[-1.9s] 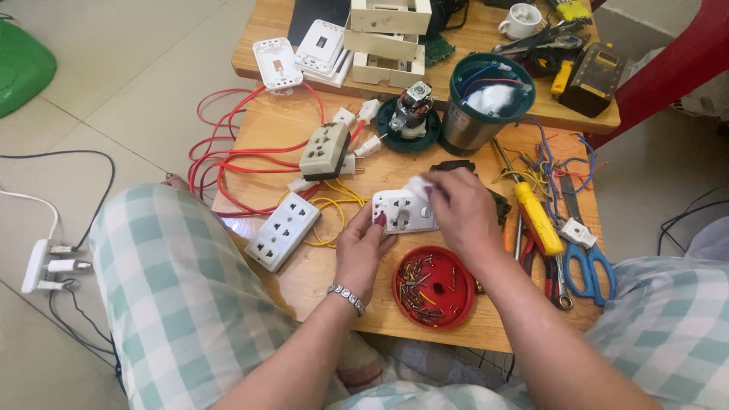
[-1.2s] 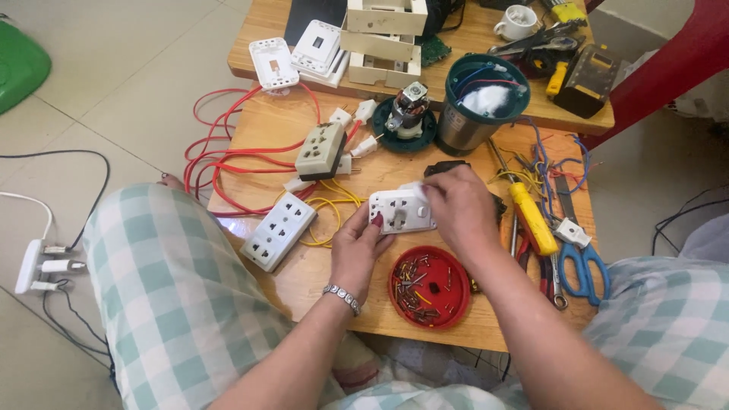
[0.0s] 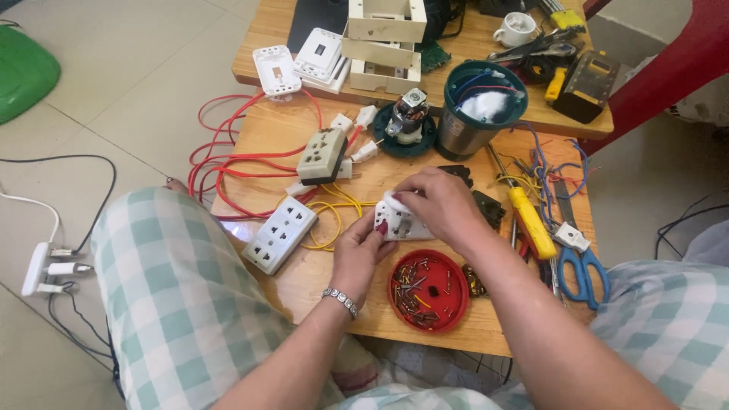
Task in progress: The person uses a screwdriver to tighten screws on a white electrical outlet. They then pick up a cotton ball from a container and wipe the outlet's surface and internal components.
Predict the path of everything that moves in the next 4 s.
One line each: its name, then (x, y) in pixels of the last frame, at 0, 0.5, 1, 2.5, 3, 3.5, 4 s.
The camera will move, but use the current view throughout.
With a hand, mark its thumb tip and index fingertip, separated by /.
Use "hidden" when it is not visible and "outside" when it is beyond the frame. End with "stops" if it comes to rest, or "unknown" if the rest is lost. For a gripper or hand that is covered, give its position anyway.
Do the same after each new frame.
small white cotton ball: (392, 199) (421, 202) (398, 212) (403, 222) (405, 225) hidden hidden
left hand: (383, 227)/(377, 204) (395, 232)/(368, 199) (398, 240)/(372, 195) (392, 238)/(368, 198) (395, 239)/(368, 199) (397, 236)/(365, 197) (390, 239)/(364, 198)
right hand: (402, 197)/(398, 195) (432, 202)/(424, 188) (407, 208)/(398, 204) (412, 227)/(409, 223) (407, 224)/(404, 221) (401, 217)/(396, 218) (394, 218)/(387, 217)

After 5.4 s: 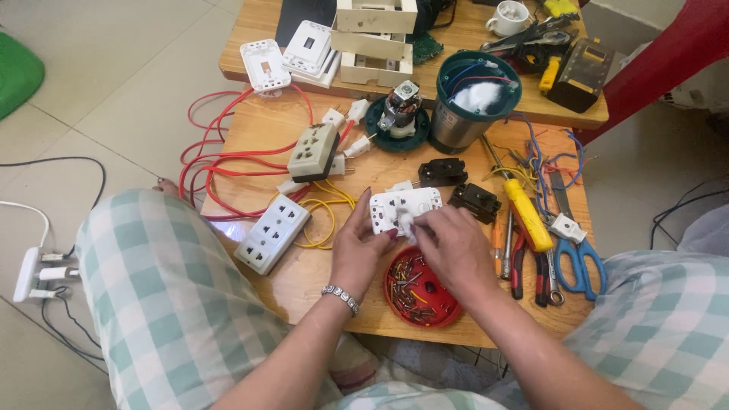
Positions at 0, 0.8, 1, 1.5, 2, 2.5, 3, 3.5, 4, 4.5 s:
small white cotton ball: (407, 224) (433, 207) (420, 193) (427, 202) (426, 212) (408, 214) (414, 213) (425, 199) (424, 192) (422, 193)
right hand: (416, 232)/(415, 225) (441, 213)/(443, 205) (429, 197)/(428, 189) (431, 204)/(430, 200) (437, 216)/(433, 208) (418, 224)/(410, 210) (419, 220)/(415, 213) (430, 204)/(428, 198) (433, 198)/(433, 193) (425, 195)/(427, 190)

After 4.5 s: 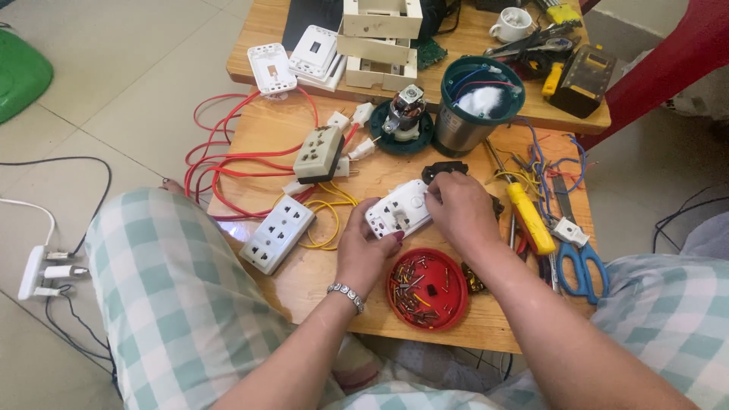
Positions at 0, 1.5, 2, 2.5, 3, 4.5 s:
small white cotton ball: (427, 195) (436, 187) (410, 239) (410, 214) (392, 231) (455, 206)
left hand: (401, 237)/(379, 199) (402, 235)/(370, 195) (401, 236)/(378, 197) (389, 229)/(371, 194) (387, 229)/(369, 194) (376, 231)/(372, 190)
right hand: (431, 197)/(432, 192) (444, 194)/(446, 187) (418, 246)/(417, 242) (417, 225)/(417, 218) (395, 230)/(398, 225) (461, 209)/(464, 196)

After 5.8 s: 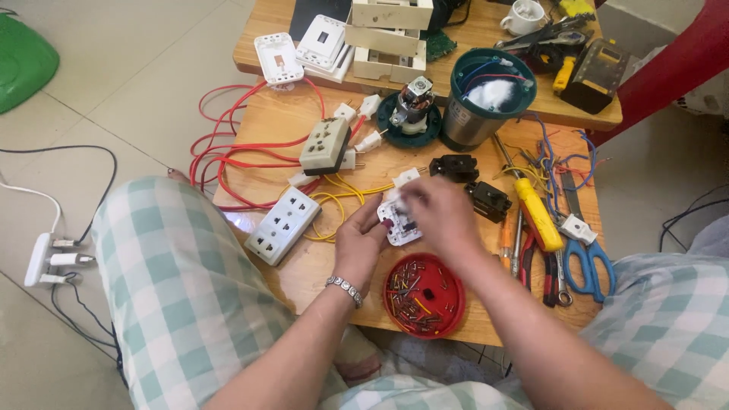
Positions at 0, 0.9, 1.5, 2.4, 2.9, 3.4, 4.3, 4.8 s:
white electrical outlet plate: (403, 220) (409, 218) (413, 218) (394, 218) (416, 212) (416, 212) (394, 200) (401, 193)
small white cotton ball: (399, 204) (419, 197) (429, 187) hidden hidden (395, 247) (423, 214) (421, 239)
left hand: (387, 226)/(375, 196) (387, 227)/(379, 194) (383, 224)/(374, 193) (396, 244)/(372, 198) (401, 250)/(383, 200) (397, 220)/(385, 208) (392, 214)/(381, 202) (411, 217)/(386, 194)
right hand: (408, 202)/(400, 195) (428, 187)/(422, 185) (436, 181)/(429, 178) (397, 211)/(391, 210) (397, 224)/(397, 221) (400, 248)/(394, 239) (425, 222)/(424, 204) (425, 239)/(422, 235)

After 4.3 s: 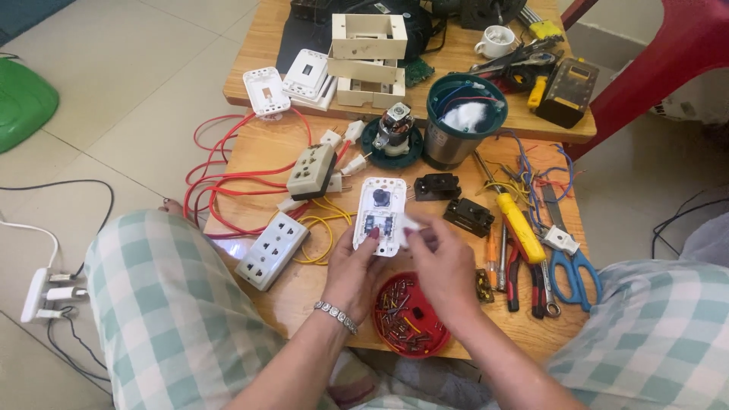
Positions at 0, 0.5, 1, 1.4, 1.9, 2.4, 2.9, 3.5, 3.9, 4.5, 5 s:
white electrical outlet plate: (380, 215) (386, 208) (403, 197) (405, 203) (413, 210) (417, 218) (416, 226) (423, 223) (424, 225) (419, 217) (411, 210)
small white cotton ball: (407, 228) (407, 252) (423, 242) (427, 237) (428, 241) (432, 240) (439, 230) (440, 235) (442, 232) (435, 237) (425, 245)
left hand: (378, 229)/(369, 218) (395, 231)/(373, 210) (413, 220)/(383, 192) (412, 226)/(378, 191) (416, 230)/(386, 193) (417, 241)/(389, 202) (416, 250)/(397, 210) (417, 244)/(397, 201) (419, 248)/(402, 205) (418, 240)/(398, 199) (410, 234)/(385, 193)
right hand: (409, 236)/(408, 218) (411, 251)/(408, 248) (424, 234)/(422, 233) (430, 238)/(429, 227) (432, 236)/(429, 236) (438, 237)/(436, 235) (448, 233)/(438, 223) (444, 234)/(444, 228) (449, 231)/(447, 227) (439, 233)/(438, 231) (428, 246)/(425, 241)

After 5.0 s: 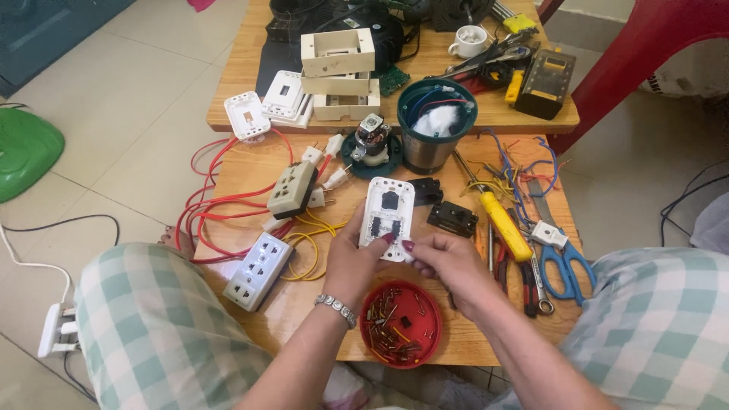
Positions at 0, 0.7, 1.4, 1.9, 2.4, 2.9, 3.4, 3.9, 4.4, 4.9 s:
white electrical outlet plate: (387, 219) (394, 220) (371, 215) (371, 220) (374, 216) (391, 225) (389, 226) stops
small white cotton ball: (407, 252) (411, 243) (394, 241) (415, 229) (408, 218) (412, 210) (407, 213) (400, 217) (411, 220) (408, 220)
left hand: (387, 243)/(362, 203) (392, 243)/(368, 205) (383, 239)/(361, 216) (385, 238)/(373, 231) (376, 230)/(352, 212) (389, 246)/(367, 210) (385, 246)/(367, 211) stops
right hand: (409, 253)/(407, 248) (417, 242)/(414, 240) (390, 250)/(392, 243) (423, 226)/(416, 235) (414, 224)/(412, 214) (417, 216)/(427, 209) (415, 214)/(410, 206) (407, 219)/(402, 211) (412, 217)/(423, 207) (412, 215)/(417, 204)

